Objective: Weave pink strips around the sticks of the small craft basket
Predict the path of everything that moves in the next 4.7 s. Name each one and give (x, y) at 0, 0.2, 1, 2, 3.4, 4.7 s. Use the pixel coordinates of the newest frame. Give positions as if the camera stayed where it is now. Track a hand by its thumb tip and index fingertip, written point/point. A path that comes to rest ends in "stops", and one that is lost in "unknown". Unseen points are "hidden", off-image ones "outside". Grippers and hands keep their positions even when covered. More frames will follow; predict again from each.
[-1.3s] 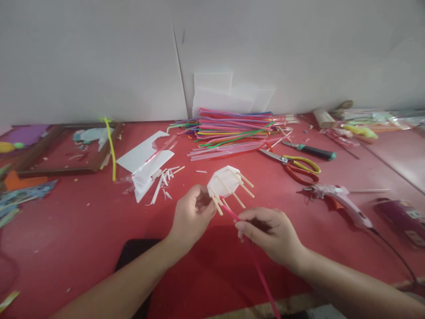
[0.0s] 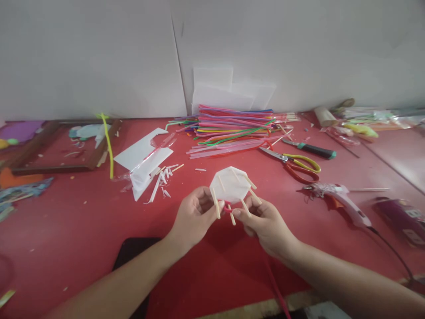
pink pipe cleaner strip: (267, 264) (264, 264) (244, 260) (263, 266) hidden hidden
right hand: (234, 208)/(249, 217) (234, 206)/(248, 217) (232, 207)/(237, 219) (232, 208)/(244, 214) (237, 206)/(258, 220) (232, 203)/(245, 208)

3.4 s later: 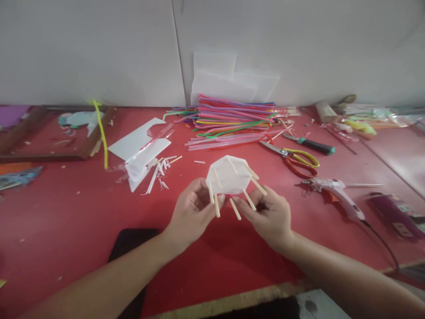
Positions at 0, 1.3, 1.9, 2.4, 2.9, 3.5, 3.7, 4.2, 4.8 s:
small white craft basket with wooden sticks: (230, 177) (229, 178) (224, 179) (224, 179) (224, 176) (222, 176) (222, 178) (221, 176) (229, 179)
pink pipe cleaner strip: hidden hidden (268, 246) (270, 249) (270, 250) (229, 193) (229, 194) (253, 201) (241, 212)
left hand: (228, 198)/(220, 195) (222, 195)/(212, 198) (230, 204)/(222, 184) (228, 201)/(223, 190) (228, 195)/(221, 187) (224, 196)/(220, 187) (224, 197)/(220, 186) (223, 195)/(218, 187) (227, 194)/(216, 190)
right hand: (236, 198)/(257, 213) (231, 196)/(243, 201) (233, 193)/(238, 203) (233, 195)/(239, 205) (234, 193)/(236, 202) (242, 192)/(238, 192) (244, 191)/(240, 191) (242, 199)/(237, 198) (238, 207)/(236, 215)

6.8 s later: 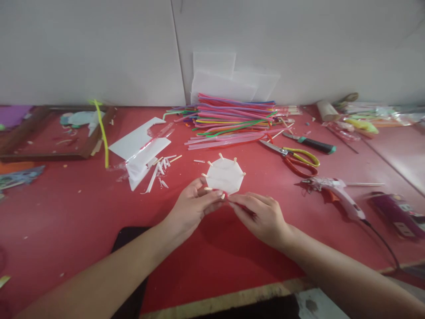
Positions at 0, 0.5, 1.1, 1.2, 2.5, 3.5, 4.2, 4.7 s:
pink pipe cleaner strip: (243, 208) (241, 208) (222, 196) (225, 196) (228, 192) (253, 203) (263, 235) (264, 237)
left hand: (224, 191)/(213, 186) (227, 193)/(214, 186) (228, 195)/(220, 185) (227, 194)/(217, 182) (227, 195)/(219, 182) (225, 191)/(216, 192) (225, 193)/(219, 192) (228, 195)/(225, 188)
right hand: (235, 204)/(228, 203) (235, 205)/(230, 201) (242, 205)/(227, 203) (241, 204)/(228, 202) (236, 195)/(238, 194) (239, 197)/(239, 192) (235, 190)/(234, 198) (239, 191)/(243, 198)

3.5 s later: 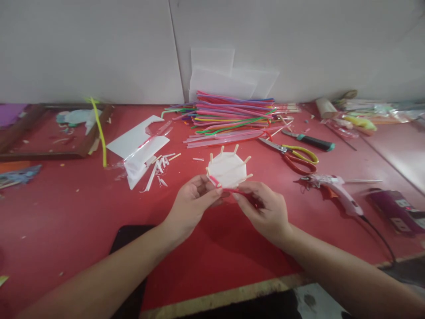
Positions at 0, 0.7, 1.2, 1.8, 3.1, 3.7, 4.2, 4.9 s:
small white craft basket with wooden sticks: (227, 170) (225, 173) (227, 173) (229, 173) (212, 166) (216, 169) (208, 165) (208, 163)
pink pipe cleaner strip: (252, 200) (262, 232) (263, 234) (265, 234) (233, 237) (247, 241) (249, 235) (253, 217)
pink hot glue gun: (332, 184) (332, 184) (332, 184) (332, 184) (332, 184) (333, 184) (335, 175) (267, 185)
left hand: (224, 189)/(215, 190) (224, 191)/(218, 190) (227, 193)/(224, 186) (223, 190)/(225, 185) (217, 182)/(214, 183) (218, 185)/(216, 188) (214, 181)/(212, 176) (214, 182)/(209, 179)
right hand: (238, 195)/(238, 190) (234, 188)/(234, 196) (239, 189)/(242, 196) (239, 189)/(245, 198) (248, 189)/(241, 189) (343, 197)/(339, 200) (304, 190)/(304, 188) (255, 199)/(252, 184)

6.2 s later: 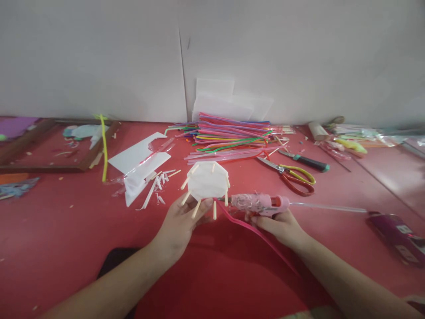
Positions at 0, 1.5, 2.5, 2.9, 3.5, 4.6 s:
pink pipe cleaner strip: (258, 232) (246, 223) (248, 221) (249, 226) (255, 234) (252, 250)
pink hot glue gun: (259, 204) (263, 211) (268, 206) (261, 213) (267, 210) (272, 205)
right hand: (251, 220)/(249, 220) (261, 217)/(269, 224) (266, 212)/(268, 218) (259, 217)/(258, 220) (262, 213)/(262, 219) (262, 212)/(268, 216)

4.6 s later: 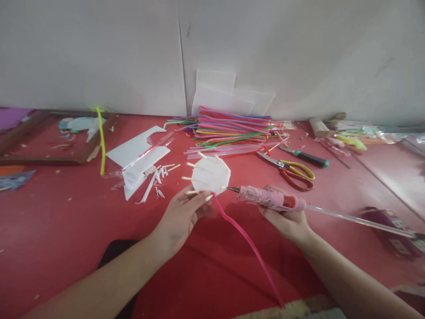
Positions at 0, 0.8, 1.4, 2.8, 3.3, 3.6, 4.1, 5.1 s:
small white craft basket with wooden sticks: (211, 175) (204, 173) (202, 172) (211, 180) (211, 180) (213, 181) (215, 182) (216, 185)
pink pipe cleaner strip: (251, 243) (247, 239) (249, 237) (253, 207) (246, 218) (243, 220) (245, 213) (230, 206)
pink hot glue gun: (271, 199) (267, 188) (294, 197) (305, 199) stops
left hand: (212, 193)/(209, 196) (209, 190)/(201, 194) (205, 190)/(200, 190) (213, 196)/(207, 199) (213, 196)/(207, 199) (215, 197)/(210, 197) (216, 198)/(213, 198) (213, 201)/(212, 201)
right hand: (261, 207)/(267, 210) (270, 197)/(261, 192) (314, 195)/(292, 190) (232, 203)/(229, 205) (228, 211)/(221, 208) (231, 208)/(220, 208) (232, 205)/(233, 205) (232, 202)/(233, 203)

